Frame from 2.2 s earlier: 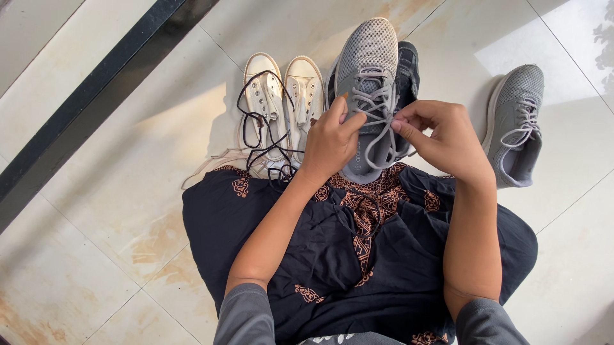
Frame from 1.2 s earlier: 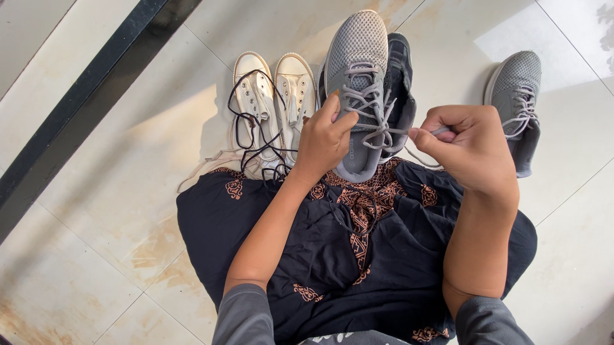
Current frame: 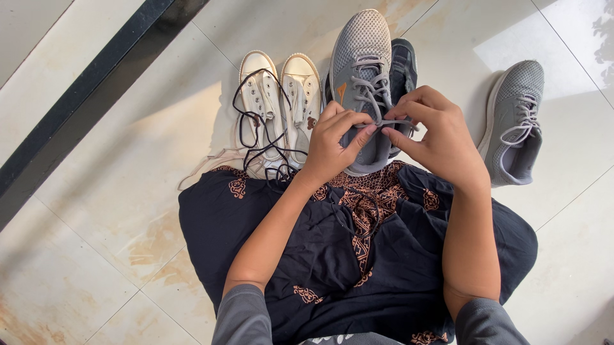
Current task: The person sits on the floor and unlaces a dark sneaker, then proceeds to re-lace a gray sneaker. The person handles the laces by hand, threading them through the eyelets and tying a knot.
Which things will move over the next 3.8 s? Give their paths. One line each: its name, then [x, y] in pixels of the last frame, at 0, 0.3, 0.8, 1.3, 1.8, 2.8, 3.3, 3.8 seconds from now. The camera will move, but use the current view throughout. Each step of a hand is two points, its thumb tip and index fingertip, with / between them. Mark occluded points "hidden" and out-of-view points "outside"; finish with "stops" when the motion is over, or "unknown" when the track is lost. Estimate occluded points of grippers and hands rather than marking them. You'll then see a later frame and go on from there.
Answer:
left hand: [377, 130]/[372, 121] [374, 129]/[367, 121] [371, 126]/[371, 118] [355, 119]/[354, 111] [361, 135]/[368, 120] [366, 128]/[359, 121] [365, 133]/[369, 125] [363, 140]/[369, 128]
right hand: [389, 134]/[391, 115] [386, 128]/[389, 114] [377, 126]/[388, 117] [378, 125]/[384, 114] [372, 132]/[378, 120] [373, 130]/[381, 119] [373, 131]/[381, 120] [372, 137]/[387, 127]

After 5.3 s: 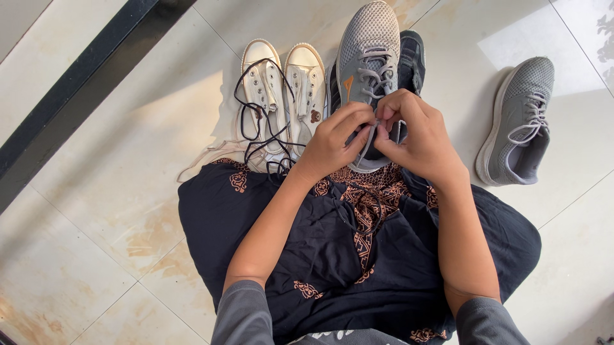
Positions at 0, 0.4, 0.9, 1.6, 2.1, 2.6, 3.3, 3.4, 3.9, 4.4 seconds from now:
left hand: [371, 129]/[373, 120] [368, 127]/[369, 118] [369, 135]/[373, 121] [361, 142]/[384, 124] [368, 133]/[374, 124] [365, 119]/[358, 103] [378, 124]/[366, 104] [376, 125]/[369, 110] [372, 117]/[371, 104] [374, 118]/[370, 111]
right hand: [379, 128]/[389, 114] [377, 126]/[387, 117] [375, 128]/[384, 119] [379, 135]/[390, 123] [376, 131]/[385, 113] [370, 114]/[378, 107] [389, 95]/[398, 95] [391, 96]/[393, 89] [379, 119]/[384, 110] [378, 124]/[387, 115]

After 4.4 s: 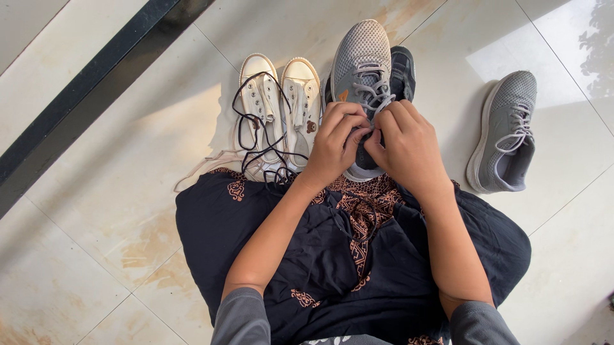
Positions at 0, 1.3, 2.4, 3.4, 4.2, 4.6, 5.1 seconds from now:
left hand: [369, 129]/[365, 122] [361, 141]/[376, 130] [355, 131]/[365, 120] [360, 131]/[370, 121] [366, 132]/[367, 119] [365, 140]/[368, 129] [363, 137]/[370, 124]

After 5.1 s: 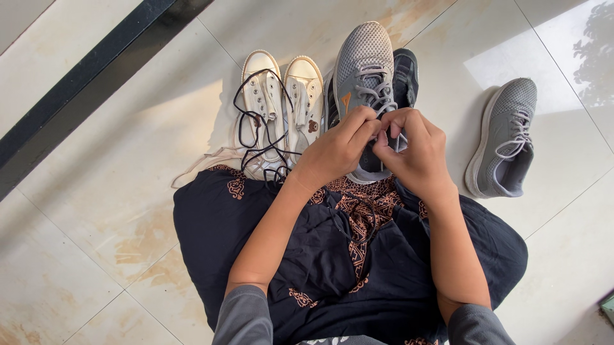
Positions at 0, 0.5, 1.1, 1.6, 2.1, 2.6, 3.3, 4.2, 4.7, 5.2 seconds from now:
left hand: [368, 138]/[376, 125] [374, 133]/[371, 122] [375, 132]/[372, 119] [374, 128]/[378, 117] [374, 143]/[375, 129] [370, 144]/[375, 130] [372, 147]/[373, 136] [375, 149]/[379, 134] [372, 140]/[375, 128] [373, 149]/[376, 128]
right hand: [382, 133]/[396, 128] [385, 127]/[403, 129] [382, 134]/[388, 124] [388, 129]/[390, 121] [383, 137]/[386, 130] [382, 137]/[385, 131] [383, 140]/[385, 118] [384, 137]/[387, 122] [385, 135]/[394, 118] [382, 138]/[389, 123]

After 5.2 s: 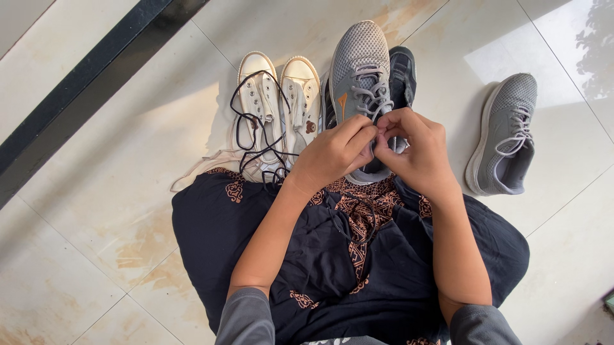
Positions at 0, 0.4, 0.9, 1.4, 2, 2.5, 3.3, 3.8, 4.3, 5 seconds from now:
left hand: [371, 150]/[373, 129] [372, 150]/[375, 132] [366, 151]/[370, 135] [369, 152]/[371, 138] [363, 149]/[368, 135] [371, 142]/[369, 131] [373, 152]/[387, 139] [366, 139]/[374, 126] [362, 135]/[371, 121] [367, 148]/[368, 130]
right hand: [379, 139]/[385, 124] [376, 143]/[384, 122] [383, 127]/[393, 118] [376, 143]/[377, 131] [383, 136]/[385, 128] [382, 146]/[382, 129] [390, 139]/[382, 135] [377, 131]/[376, 131] [382, 124]/[381, 118] [379, 132]/[379, 130]

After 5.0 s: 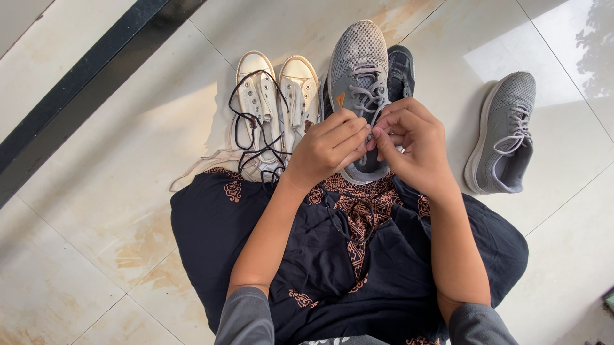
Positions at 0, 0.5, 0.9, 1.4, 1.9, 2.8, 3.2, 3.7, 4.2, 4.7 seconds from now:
left hand: [367, 147]/[367, 128] [364, 148]/[368, 131] [362, 149]/[370, 132] [362, 146]/[369, 128] [359, 132]/[363, 123] [346, 118]/[351, 117] [367, 134]/[373, 106] [375, 133]/[372, 125] [369, 128]/[363, 127] [362, 126]/[355, 126]
right hand: [379, 131]/[378, 129] [381, 133]/[382, 122] [379, 142]/[381, 134] [399, 119]/[402, 121] [397, 129]/[395, 121] [371, 136]/[373, 115] [387, 139]/[393, 126] [419, 129]/[428, 150] [445, 140]/[456, 168] [506, 137]/[511, 169]

